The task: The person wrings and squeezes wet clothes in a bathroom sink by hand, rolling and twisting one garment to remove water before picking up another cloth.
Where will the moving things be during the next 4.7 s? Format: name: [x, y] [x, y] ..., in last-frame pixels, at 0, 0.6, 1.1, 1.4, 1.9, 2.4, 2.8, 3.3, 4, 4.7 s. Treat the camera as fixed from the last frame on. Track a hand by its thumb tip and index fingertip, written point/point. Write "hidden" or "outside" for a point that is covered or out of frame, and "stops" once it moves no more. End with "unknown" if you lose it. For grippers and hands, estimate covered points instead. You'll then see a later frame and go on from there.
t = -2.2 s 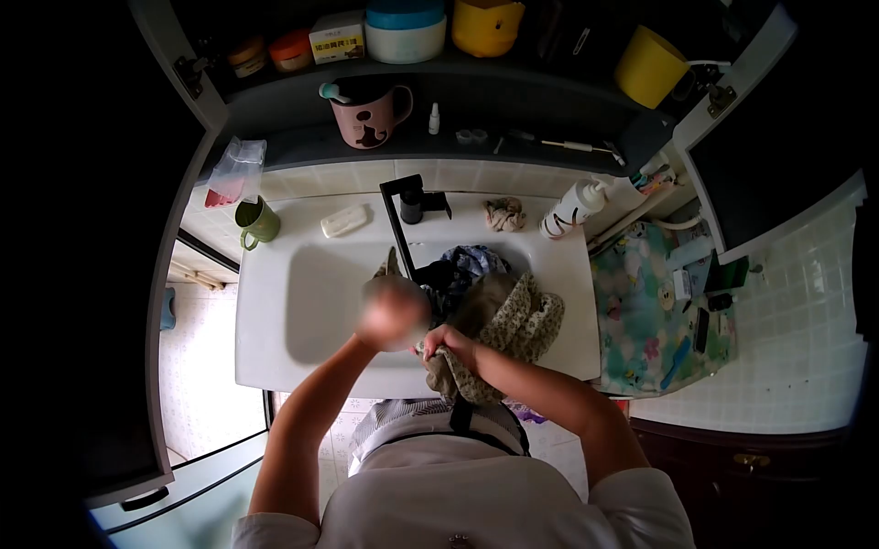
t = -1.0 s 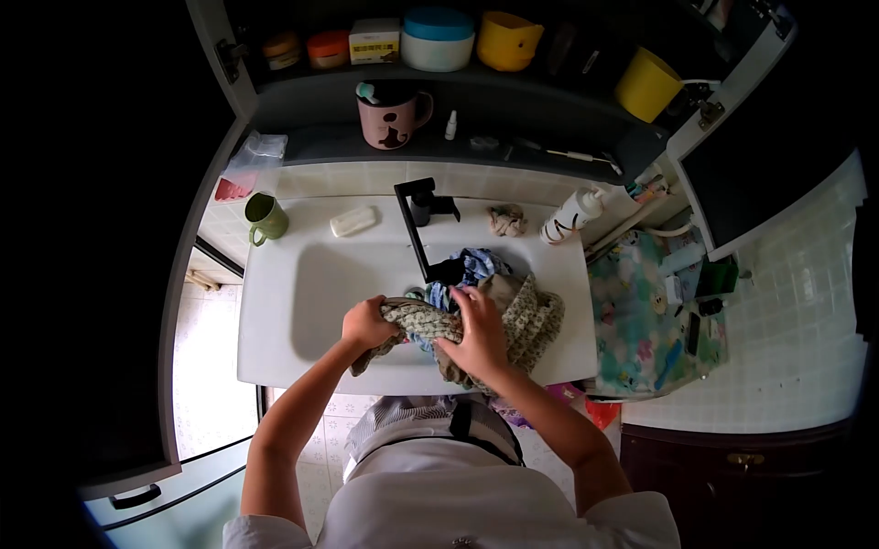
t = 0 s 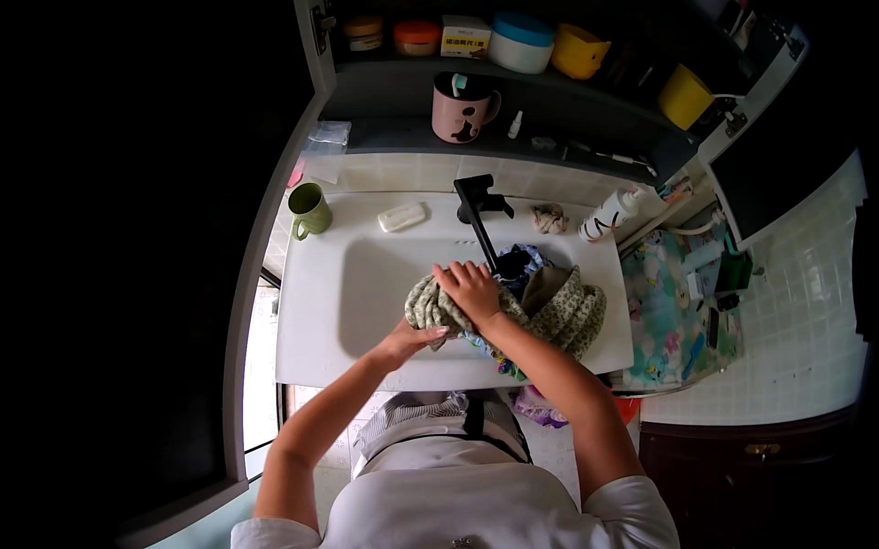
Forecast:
green floral garment with brown lining: [511, 313] [522, 316] [517, 325] [523, 323] [521, 315] [521, 321] [524, 323] [523, 331] [513, 319] [514, 312]
left hand: [445, 334]/[447, 309] [421, 320]/[413, 301] [424, 290]/[423, 283] [432, 299]/[435, 286] [417, 318]/[397, 321] [433, 287]/[447, 279] [447, 289]/[468, 272] [430, 278]/[427, 281] [449, 289]/[442, 265] [458, 277]/[459, 266]
right hand: [448, 281]/[437, 268] [461, 300]/[451, 286] [454, 321]/[453, 319] [464, 325]/[461, 329] [460, 309]/[472, 295] [454, 337]/[465, 323] [471, 346]/[461, 329] [445, 337]/[448, 297] [443, 324]/[441, 311] [456, 326]/[447, 323]

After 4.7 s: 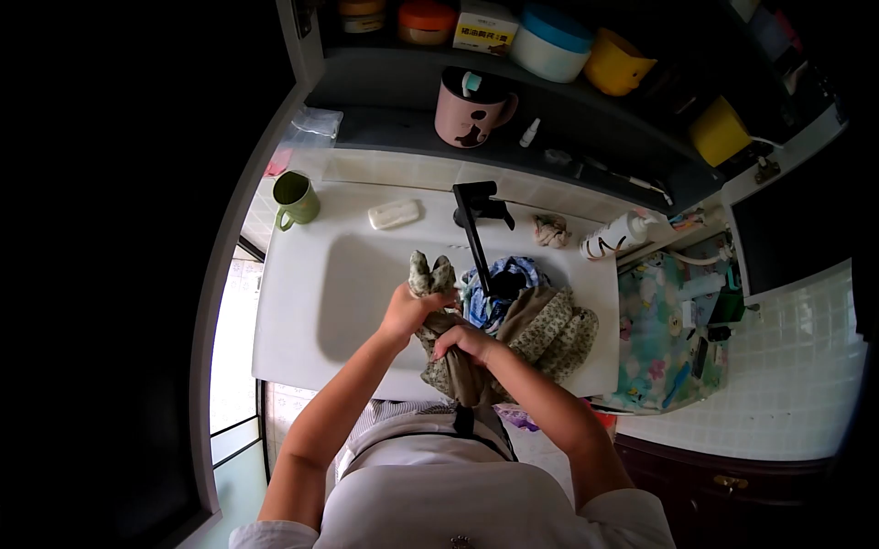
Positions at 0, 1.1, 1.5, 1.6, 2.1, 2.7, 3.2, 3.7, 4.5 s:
green floral garment with brown lining: [501, 343] [508, 358] [508, 359] [504, 361] [487, 360] [536, 346] [584, 347] [565, 363] [577, 346]
left hand: [446, 299]/[448, 285] [424, 277]/[424, 300] [394, 269]/[400, 285] [379, 268]/[385, 277] [350, 323]/[339, 311] [544, 374]/[529, 340] [552, 364]/[548, 346] [562, 334]/[545, 329] [539, 318]/[535, 306]
right hand: [438, 350]/[429, 346] [420, 377]/[422, 368] [416, 364]/[418, 346] [423, 365]/[429, 329] [528, 362]/[547, 324] [579, 329]/[599, 322] [600, 379]/[600, 362] [620, 370]/[627, 366] [616, 374]/[609, 334]

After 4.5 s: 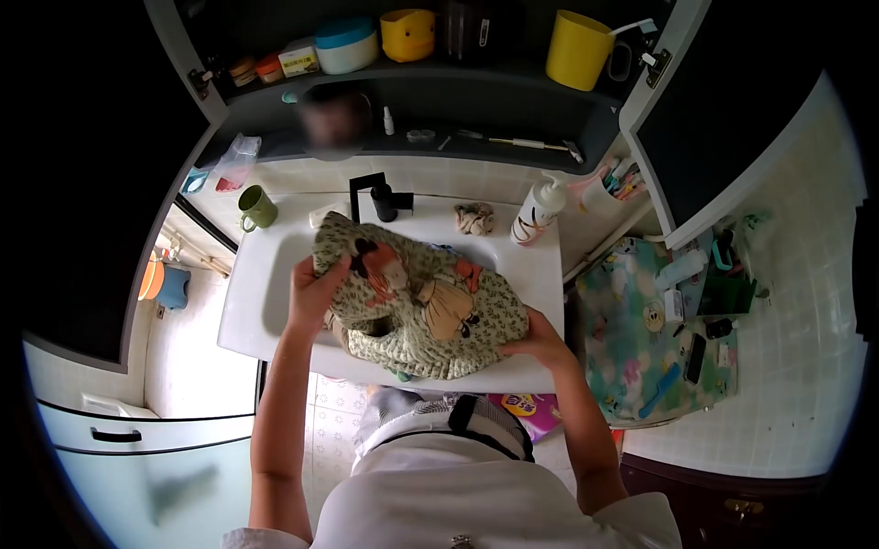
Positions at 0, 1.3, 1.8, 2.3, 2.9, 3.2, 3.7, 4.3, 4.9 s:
green floral garment with brown lining: [419, 302] [374, 282] [414, 302] [430, 276] [447, 292] [460, 299] [443, 317] [426, 323] [408, 309]
left hand: [345, 259]/[350, 252] [273, 228]/[272, 204] [432, 299]/[426, 237] [449, 321]/[412, 274] [476, 315]/[480, 262] [464, 323]/[485, 314] [479, 337]/[480, 324] [458, 332]/[457, 302] [462, 293]/[471, 281]
right hand: [499, 349]/[495, 305] [496, 236]/[509, 204] [457, 277]/[479, 220] [471, 271]/[481, 224] [511, 322]/[519, 264] [517, 293]/[484, 281] [516, 286]/[493, 267] [502, 296]/[488, 274] [472, 320]/[472, 321]

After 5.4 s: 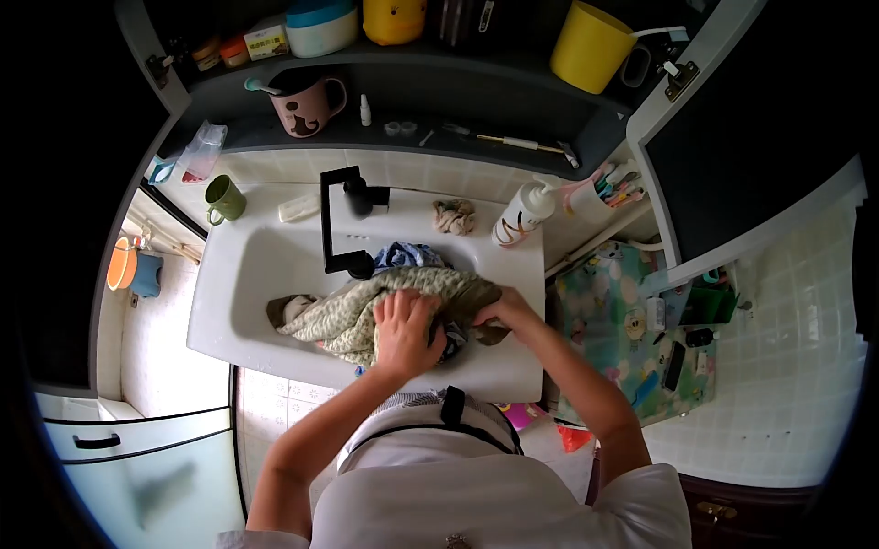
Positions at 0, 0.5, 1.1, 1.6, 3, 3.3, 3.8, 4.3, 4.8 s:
green floral garment with brown lining: [382, 309] [389, 318] [386, 312] [383, 311] [397, 285] [400, 289] [401, 305] [405, 302] [393, 291]
left hand: [440, 330]/[440, 303] [445, 301]/[472, 302] [470, 295]/[484, 301] [466, 306]/[462, 300] [446, 299]/[465, 295] [408, 293]/[472, 297] [431, 292]/[466, 289] [448, 285]/[463, 291] [445, 280]/[451, 274]
right hand: [474, 318]/[471, 306] [461, 337]/[452, 319] [466, 380]/[455, 340] [472, 333]/[482, 286] [448, 341]/[446, 330] [482, 337]/[486, 309] [493, 390]/[474, 384] [454, 388]/[450, 349] [457, 319]/[460, 272]

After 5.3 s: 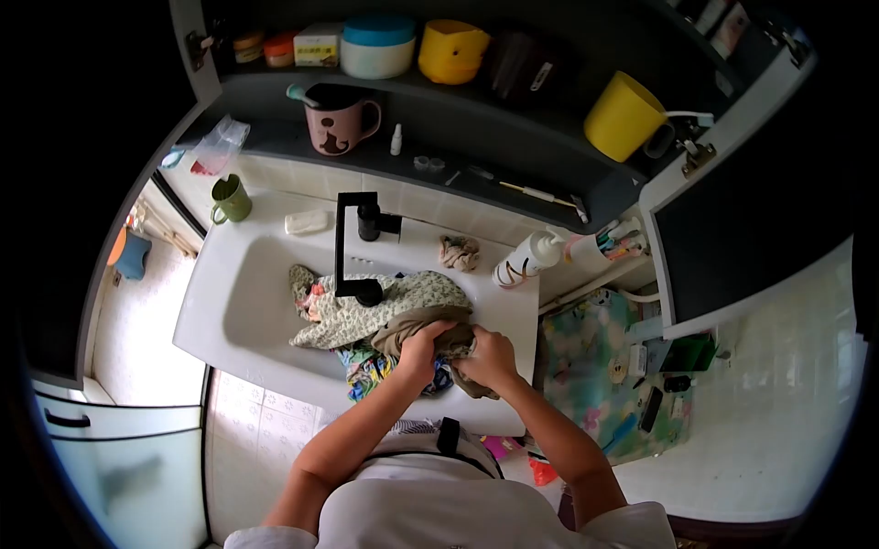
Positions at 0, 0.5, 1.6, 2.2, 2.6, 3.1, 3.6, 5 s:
green floral garment with brown lining: [398, 313] [392, 324] [397, 319] [392, 328] [388, 344] [387, 349] [405, 330] [418, 338]
left hand: [447, 323]/[449, 316] [446, 329]/[468, 326] [448, 324]/[461, 326] [445, 327]/[454, 331] [425, 331]/[458, 332] [409, 336]/[426, 321] [424, 335]/[448, 307] [420, 315]/[444, 312]
right hand: [453, 359]/[468, 338] [463, 378]/[456, 360] [460, 370]/[452, 354] [451, 369]/[447, 325] [477, 371]/[454, 339] [467, 392]/[460, 356] [463, 406]/[441, 372] [507, 409]/[492, 363]

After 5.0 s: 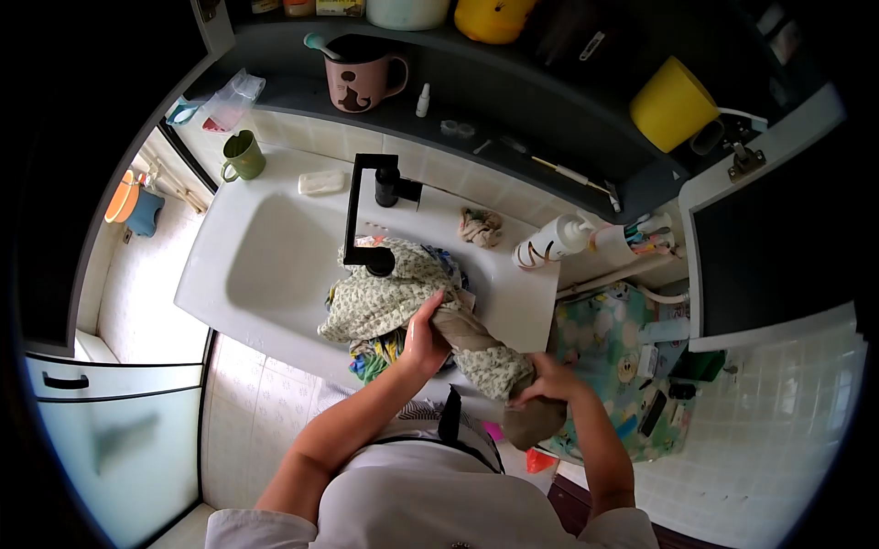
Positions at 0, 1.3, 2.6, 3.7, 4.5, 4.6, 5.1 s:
green floral garment with brown lining: [429, 316] [413, 325] [426, 289] [427, 316] [408, 348] [386, 356] [309, 343]
left hand: [433, 291]/[459, 290] [406, 302]/[435, 301] [433, 308]/[451, 311] [456, 309]/[460, 308] [351, 320]/[395, 305] [332, 333]/[372, 315] [256, 328]/[294, 305]
right hand: [514, 401]/[504, 350] [464, 368]/[467, 348] [479, 366]/[463, 373] [478, 339]/[468, 304] [447, 426]/[419, 415] [435, 435]/[403, 425] [379, 383]/[345, 372]

